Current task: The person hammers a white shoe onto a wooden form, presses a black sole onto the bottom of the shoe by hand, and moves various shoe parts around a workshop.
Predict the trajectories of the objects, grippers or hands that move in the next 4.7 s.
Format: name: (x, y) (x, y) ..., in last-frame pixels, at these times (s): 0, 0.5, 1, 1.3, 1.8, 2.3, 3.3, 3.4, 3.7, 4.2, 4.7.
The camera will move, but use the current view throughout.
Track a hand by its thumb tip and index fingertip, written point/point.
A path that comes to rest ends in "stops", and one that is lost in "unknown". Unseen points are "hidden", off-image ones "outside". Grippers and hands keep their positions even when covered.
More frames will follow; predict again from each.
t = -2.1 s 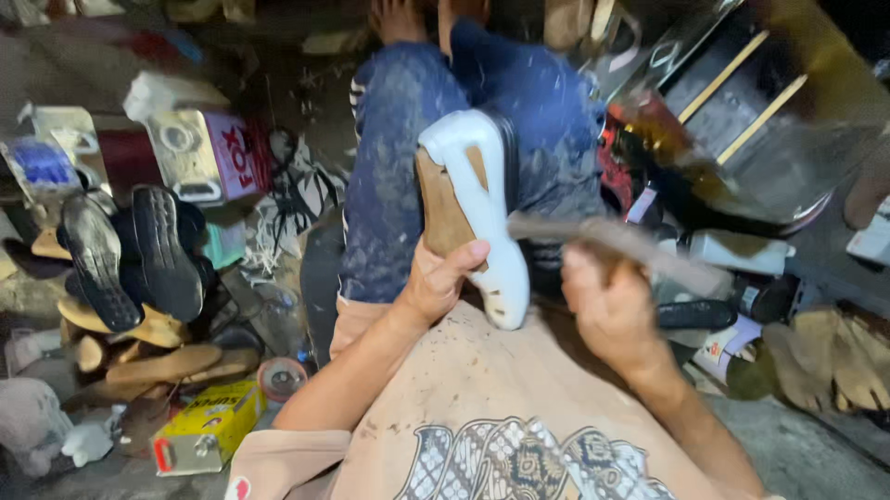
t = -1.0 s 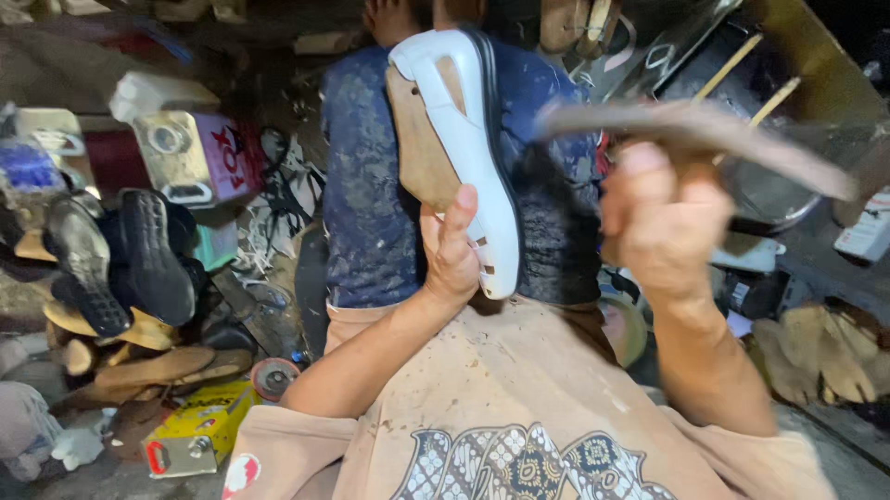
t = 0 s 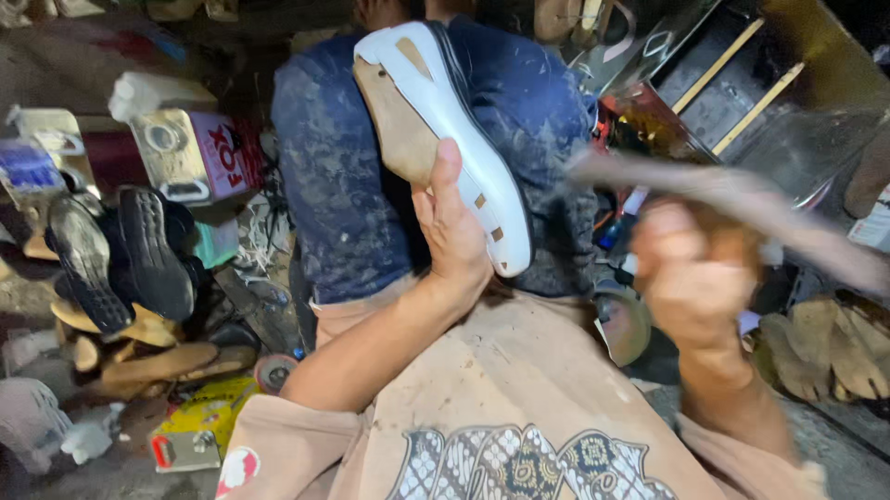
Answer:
white shoe with black sole on wooden last: (442, 142) (451, 145) (470, 183) (486, 178) (489, 172) (501, 163) (486, 195) (486, 193) (483, 185) (466, 196) (463, 206)
cobbler's hammer: (730, 206) (720, 273) (696, 262) (757, 250) (693, 191) (688, 253) (654, 87) (748, 8) (745, 47) (703, 207) (769, 119)
left hand: (444, 152)/(451, 148) (442, 135)/(447, 130) (492, 301)/(460, 222) (541, 219)/(517, 155) (541, 210)/(520, 148) (539, 205)/(519, 121) (503, 225)/(447, 132) (504, 225)/(449, 133) (503, 224)/(448, 132) (470, 262)/(430, 170) (485, 272)/(429, 183)
right hand: (646, 224)/(641, 244) (653, 280)/(658, 283) (648, 269)/(650, 254) (685, 263)/(668, 264) (629, 216)/(622, 218) (677, 258)/(663, 277) (607, 117)/(616, 118) (659, 66)/(654, 113) (634, 119)/(615, 162) (656, 217)/(646, 227) (719, 137)/(699, 146)

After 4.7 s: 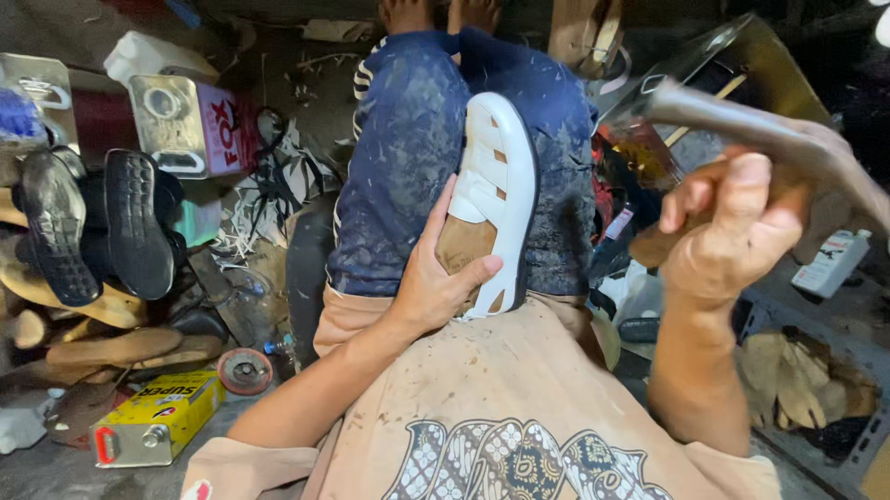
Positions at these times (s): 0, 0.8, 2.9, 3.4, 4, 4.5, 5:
white shoe with black sole on wooden last: (491, 206) (492, 186) (501, 144) (496, 142) (500, 163) (540, 184) (538, 169)
cobbler's hammer: (779, 150) (684, 204) (652, 184) (660, 226) (644, 302) (791, 246) (762, 236)
left hand: (508, 269)/(457, 182) (502, 233)/(448, 163) (494, 173)/(474, 143) (490, 163)/(466, 144) (483, 143)/(490, 149) (540, 236)/(532, 189) (537, 214)/(523, 162)
right hand: (736, 162)/(714, 170) (635, 198)/(623, 239) (631, 194)/(635, 186) (634, 241)/(648, 220) (599, 292)/(606, 285) (716, 248)/(703, 257) (689, 240)/(672, 228)

